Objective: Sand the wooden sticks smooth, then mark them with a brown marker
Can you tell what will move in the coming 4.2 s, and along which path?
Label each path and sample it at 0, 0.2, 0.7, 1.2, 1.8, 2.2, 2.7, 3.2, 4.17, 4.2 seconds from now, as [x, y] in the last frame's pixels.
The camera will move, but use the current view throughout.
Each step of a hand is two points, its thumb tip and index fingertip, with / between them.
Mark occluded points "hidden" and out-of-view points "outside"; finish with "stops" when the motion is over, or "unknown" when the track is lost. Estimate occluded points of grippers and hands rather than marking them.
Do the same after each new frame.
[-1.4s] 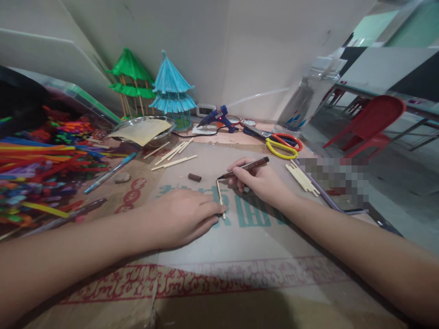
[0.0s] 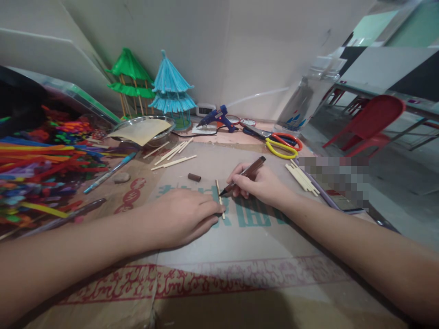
right hand: [228, 179]/[230, 184] [228, 183]/[229, 187] [228, 169]/[230, 173] [229, 173]/[230, 178] [229, 169]/[230, 173] [229, 169]/[229, 172] [227, 177]/[228, 182] [227, 170]/[226, 172] stops

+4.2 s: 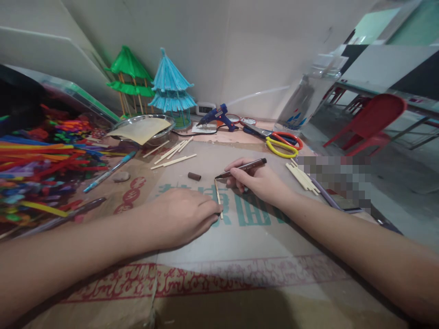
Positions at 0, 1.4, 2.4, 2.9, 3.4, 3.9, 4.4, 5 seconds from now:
left hand: [215, 216]/[215, 214] [214, 215]/[212, 216] [212, 216]/[206, 219] [212, 216]/[211, 216] [212, 217]/[211, 215] [213, 216]/[212, 215] [213, 216]/[214, 214] [214, 216]/[216, 213]
right hand: [227, 169]/[227, 172] [227, 170]/[227, 173] [227, 171]/[226, 175] [226, 178]/[227, 183] stops

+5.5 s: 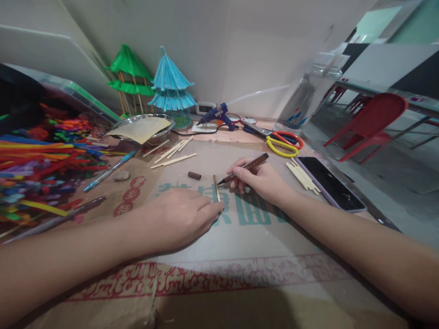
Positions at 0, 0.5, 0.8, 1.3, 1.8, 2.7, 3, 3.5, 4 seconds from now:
left hand: [213, 216]/[219, 209] [214, 216]/[216, 211] [215, 215]/[218, 211] [216, 215]/[217, 210] [215, 215]/[217, 211] [215, 214]/[215, 211] [216, 215]/[215, 210] [207, 185]/[220, 183] [206, 187]/[219, 185]
right hand: [229, 169]/[230, 175] [228, 172]/[228, 177] [227, 182]/[228, 186] [227, 171]/[228, 176] [227, 177]/[228, 182] [226, 173]/[228, 178] [226, 180]/[228, 186] [228, 176]/[229, 183] [224, 178]/[228, 182]

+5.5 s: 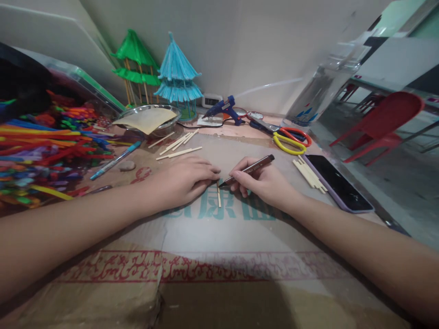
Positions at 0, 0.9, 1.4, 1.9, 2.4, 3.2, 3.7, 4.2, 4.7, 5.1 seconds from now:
brown marker: [247, 171] [247, 176] [247, 174] [248, 172] [246, 178] [247, 175] [247, 175] [248, 172] [247, 178] [247, 180]
right hand: [229, 173]/[232, 178] [227, 181]/[233, 185] [228, 178]/[233, 182] [230, 174]/[235, 179] [227, 183]/[233, 187] [229, 178]/[235, 182] [229, 179]/[234, 183] [230, 175]/[235, 180] [227, 184]/[234, 186] [229, 185]/[234, 188]

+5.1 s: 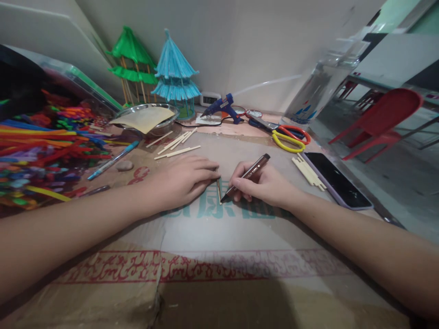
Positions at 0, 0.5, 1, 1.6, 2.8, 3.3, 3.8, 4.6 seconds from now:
brown marker: [246, 178] [247, 173] [247, 175] [246, 176] [247, 167] [247, 170] [246, 175] [248, 167]
right hand: [227, 183]/[233, 187] [229, 177]/[234, 180] [228, 179]/[234, 182] [228, 180]/[234, 184] [228, 168]/[232, 173] [230, 173]/[233, 177] [228, 181]/[235, 183] [230, 168]/[235, 174]

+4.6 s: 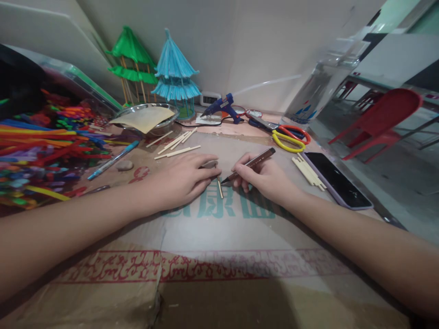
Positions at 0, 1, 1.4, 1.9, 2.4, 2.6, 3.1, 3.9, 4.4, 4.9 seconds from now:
right hand: [231, 168]/[236, 174] [230, 176]/[235, 180] [230, 177]/[235, 179] [230, 171]/[235, 176] [230, 168]/[234, 173] [230, 173]/[235, 177] [230, 174]/[235, 178] [231, 164]/[235, 170] stops

